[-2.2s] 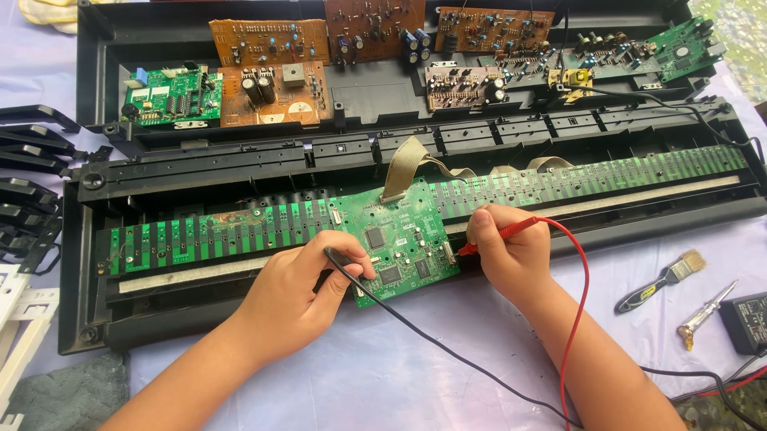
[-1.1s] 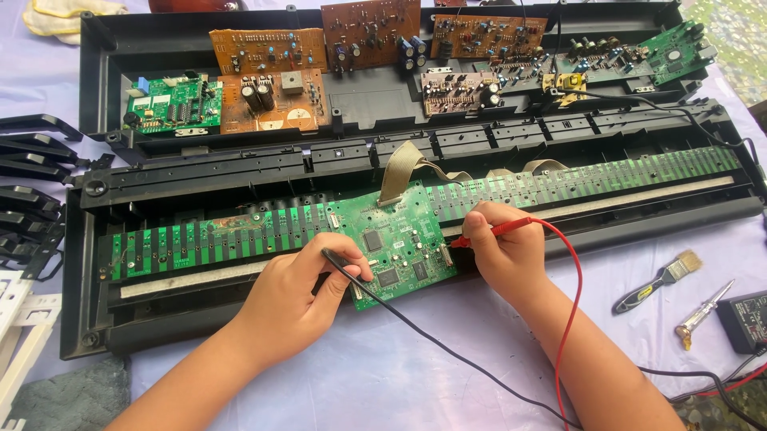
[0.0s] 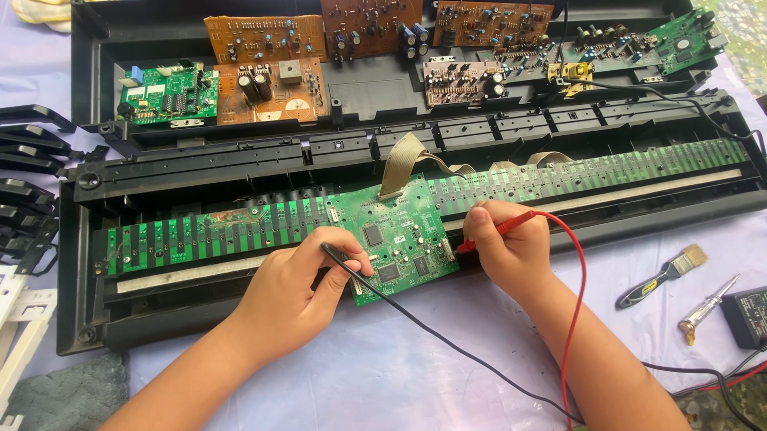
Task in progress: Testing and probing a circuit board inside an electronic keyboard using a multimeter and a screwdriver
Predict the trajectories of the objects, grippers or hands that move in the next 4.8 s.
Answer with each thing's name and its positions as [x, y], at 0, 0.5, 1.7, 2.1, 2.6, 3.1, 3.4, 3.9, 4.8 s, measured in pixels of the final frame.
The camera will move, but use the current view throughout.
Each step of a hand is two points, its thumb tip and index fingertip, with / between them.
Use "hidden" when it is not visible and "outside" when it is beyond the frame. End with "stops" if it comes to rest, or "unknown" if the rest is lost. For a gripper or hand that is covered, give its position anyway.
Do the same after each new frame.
red multimeter probe: [499, 230] [493, 235] [491, 241] [487, 242] [448, 244] [437, 247] stops
black multimeter probe: [336, 253] [335, 254] [337, 254] [333, 259] [330, 263] [327, 260] [331, 263] stops
left hand: [352, 264]/[354, 256] [351, 264]/[355, 256] [351, 265]/[355, 256] [356, 260]/[362, 255] [353, 260]/[360, 260] [349, 250]/[363, 251] [350, 255]/[363, 256] stops
right hand: [479, 209]/[477, 245] [468, 216]/[470, 246] [464, 222]/[471, 255] [457, 225]/[466, 257] [430, 244]/[422, 236] [424, 246]/[410, 239] stops

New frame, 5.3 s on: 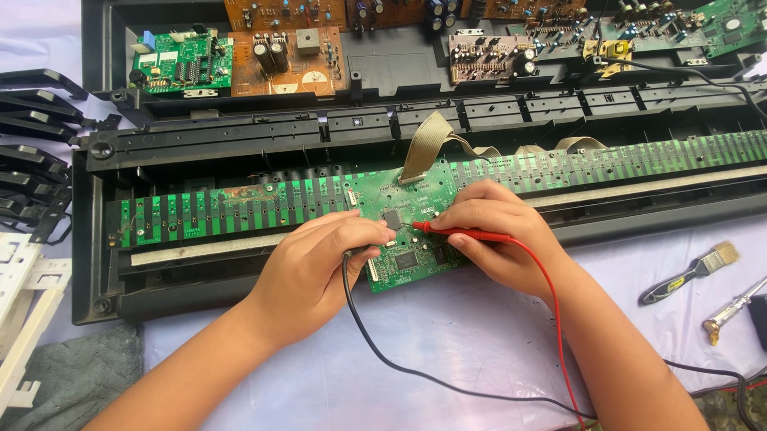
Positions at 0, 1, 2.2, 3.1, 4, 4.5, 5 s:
red multimeter probe: [464, 232] [461, 233] outside hidden hidden hidden hidden
black multimeter probe: [355, 250] [355, 252] outside hidden hidden hidden hidden
clear-handled tester screwdriver: [735, 305] [735, 305] [735, 305] [735, 305] outside [685, 351] [539, 380]
left hand: [375, 248]/[387, 240] [373, 243]/[385, 242] [383, 271]/[392, 223] [375, 251]/[387, 248] [383, 256]/[397, 252] [391, 265]/[403, 261] [394, 276]/[404, 265]
right hand: [451, 232]/[437, 228] [446, 233]/[432, 226] outside outside outside outside [482, 382]/[478, 373]

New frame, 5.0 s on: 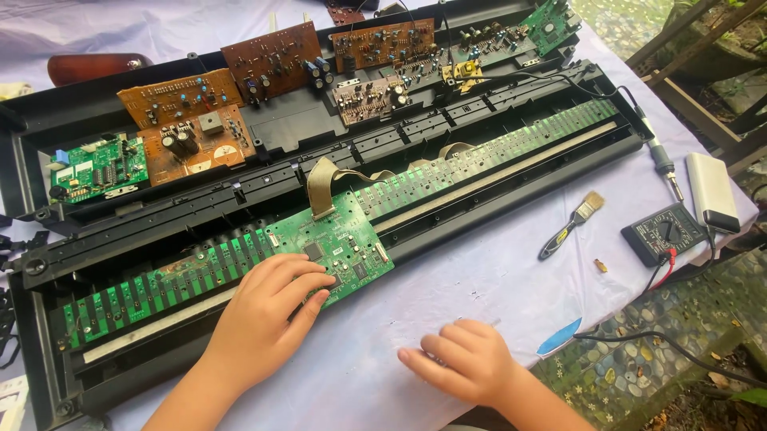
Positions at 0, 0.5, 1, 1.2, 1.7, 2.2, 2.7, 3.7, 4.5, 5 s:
clear-handled tester screwdriver: [461, 345] [393, 249] [392, 162] [384, 166] [371, 190] [371, 193] [367, 194] [369, 190] stops
right hand: [414, 360]/[406, 354] [391, 170]/[377, 228] [369, 123]/[386, 159] [362, 136]/[374, 169] [356, 181]/[367, 193] [361, 187]/[366, 194] [348, 188]/[364, 198] [344, 175]/[362, 195] [347, 174]/[362, 194] [352, 170]/[364, 193]

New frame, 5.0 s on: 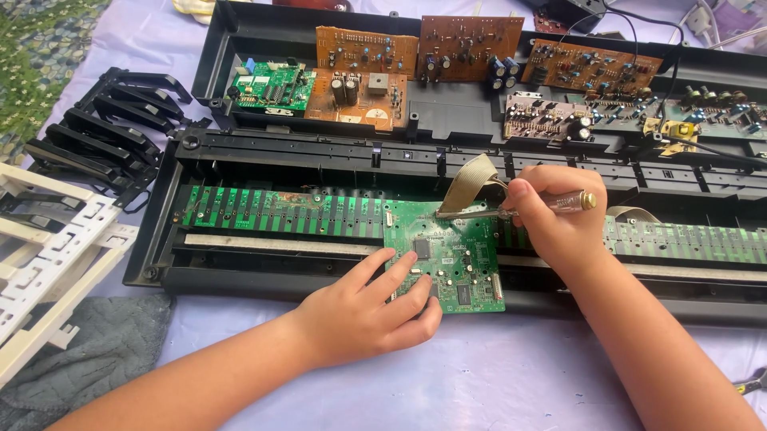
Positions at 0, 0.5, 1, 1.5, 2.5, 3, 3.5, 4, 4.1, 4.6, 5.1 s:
right hand: [514, 178]/[510, 210] [520, 174]/[512, 206] [522, 171]/[511, 206] [522, 173]/[514, 205] [517, 171]/[507, 202] [521, 166]/[508, 199] [519, 164]/[508, 198] [524, 156]/[511, 194] [526, 159]/[512, 196] stops

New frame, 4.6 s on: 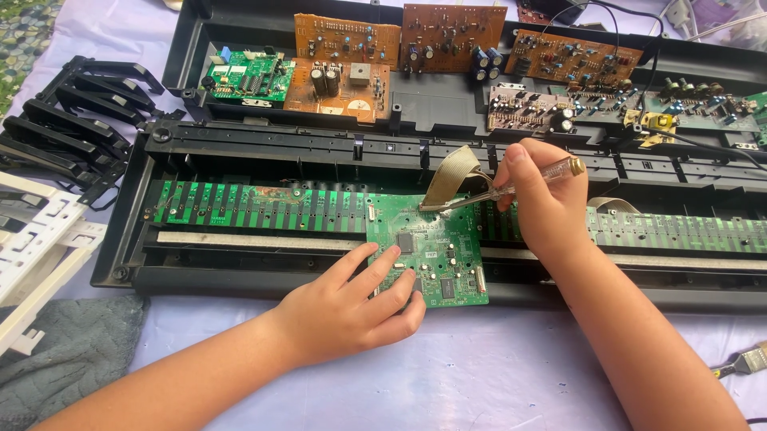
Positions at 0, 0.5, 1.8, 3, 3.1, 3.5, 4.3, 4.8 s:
clear-handled tester screwdriver: [511, 187] [511, 189] [508, 184] [490, 215] [488, 218] [485, 222] [483, 210] [481, 218]
right hand: [512, 148]/[498, 187] [510, 153]/[496, 190] [462, 175]/[501, 198] [452, 218]/[473, 214] [454, 216]/[471, 218] [453, 211]/[476, 221] [456, 203]/[486, 219] [453, 205]/[482, 224]

